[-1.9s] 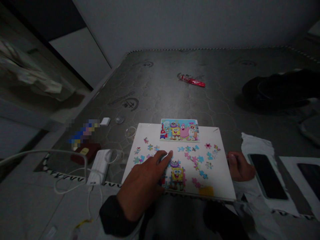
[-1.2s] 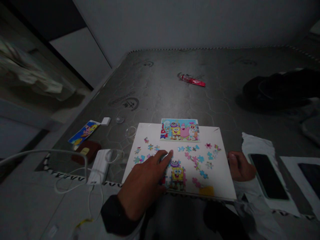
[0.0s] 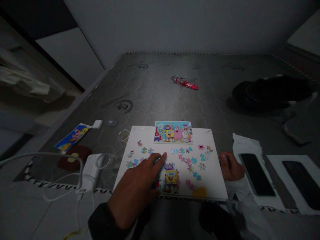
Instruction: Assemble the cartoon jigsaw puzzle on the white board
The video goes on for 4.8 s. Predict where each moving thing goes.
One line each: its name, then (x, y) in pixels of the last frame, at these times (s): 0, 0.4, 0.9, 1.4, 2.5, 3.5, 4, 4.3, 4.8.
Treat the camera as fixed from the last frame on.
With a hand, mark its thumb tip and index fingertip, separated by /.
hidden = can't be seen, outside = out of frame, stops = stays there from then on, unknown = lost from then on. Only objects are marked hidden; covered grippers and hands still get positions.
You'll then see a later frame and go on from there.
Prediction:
left hand: (151, 187)/(166, 155) (150, 188)/(166, 155) (151, 187)/(167, 154) (152, 186)/(167, 154) (153, 186)/(167, 154) (152, 186)/(167, 154) (151, 178)/(161, 156) (126, 170)/(141, 146) (129, 160)/(135, 149)

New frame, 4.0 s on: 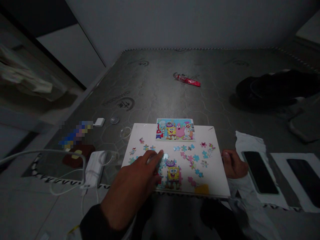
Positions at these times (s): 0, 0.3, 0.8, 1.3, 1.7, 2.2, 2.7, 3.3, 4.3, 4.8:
pink puzzle piece with dark red patch: (203, 145) (203, 145) (203, 145) (203, 145) (203, 145) (203, 145) (203, 145) (203, 145) (202, 148) (182, 162)
left hand: (152, 175)/(162, 154) (128, 167)/(143, 143) (130, 157)/(136, 147) (138, 161)/(142, 156) (143, 167)/(148, 160) (152, 167)/(155, 164) (150, 167)/(155, 159) (140, 167)/(147, 158) stops
right hand: (225, 153)/(222, 155) (225, 154)/(222, 155) (226, 153)/(222, 154) (225, 153)/(222, 154) (225, 154)/(221, 155) (224, 153)/(219, 155) (222, 146)/(222, 147) (205, 144)/(207, 139) (202, 147)/(207, 146) (184, 164)/(187, 160)

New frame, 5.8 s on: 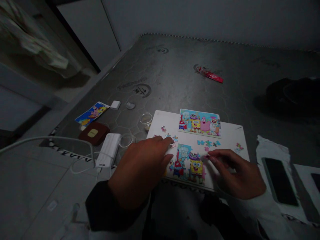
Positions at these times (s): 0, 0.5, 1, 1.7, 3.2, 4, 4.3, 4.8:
pink puzzle piece with dark red patch: (205, 157) (207, 156) (205, 156) (208, 152) (223, 148) stops
left hand: (169, 154)/(171, 147) (172, 156)/(175, 147) (174, 156)/(176, 150) (172, 155)/(175, 148) (178, 156)/(177, 152) (175, 154)/(176, 151) stops
right hand: (211, 158)/(210, 155) (212, 158)/(213, 156) (211, 158)/(210, 155) (213, 156)/(214, 155) (231, 150)/(229, 147) (242, 149)/(241, 146) (241, 149)/(240, 145) (241, 148)/(244, 149)

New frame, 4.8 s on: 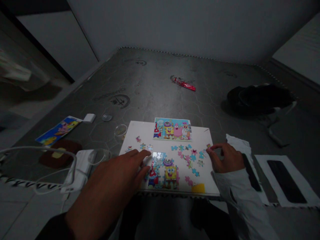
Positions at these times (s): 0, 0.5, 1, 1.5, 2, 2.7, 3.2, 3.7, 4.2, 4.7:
white and brown patterned puzzle piece: (209, 147) (210, 147) (183, 172) (184, 173) (209, 172) hidden hidden hidden hidden hidden
pink puzzle piece: (189, 181) (189, 181) (189, 181) (189, 181) (189, 181) (189, 181) (189, 181) (179, 181) stops
left hand: (145, 164)/(149, 161) (144, 166)/(149, 159) (168, 182)/(167, 175) (167, 181)/(166, 174) (167, 179)/(168, 180) (172, 182)/(171, 177) stops
right hand: (209, 149)/(212, 148) (211, 150)/(215, 148) (188, 172)/(186, 170) (188, 171)/(186, 172) (210, 169)/(210, 167) (190, 163)/(192, 162) (192, 166)/(189, 160) (186, 181)/(180, 183) (184, 182)/(183, 183) (183, 179)/(182, 182)

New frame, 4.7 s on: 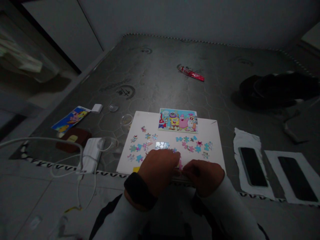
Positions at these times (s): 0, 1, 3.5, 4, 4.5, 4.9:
left hand: (176, 170)/(174, 165) (169, 168)/(169, 167) (129, 141)/(127, 139) (126, 151)/(129, 147) (134, 154)/(138, 148) (143, 155)/(147, 149)
right hand: (187, 169)/(185, 171) (200, 177)/(209, 181) unknown

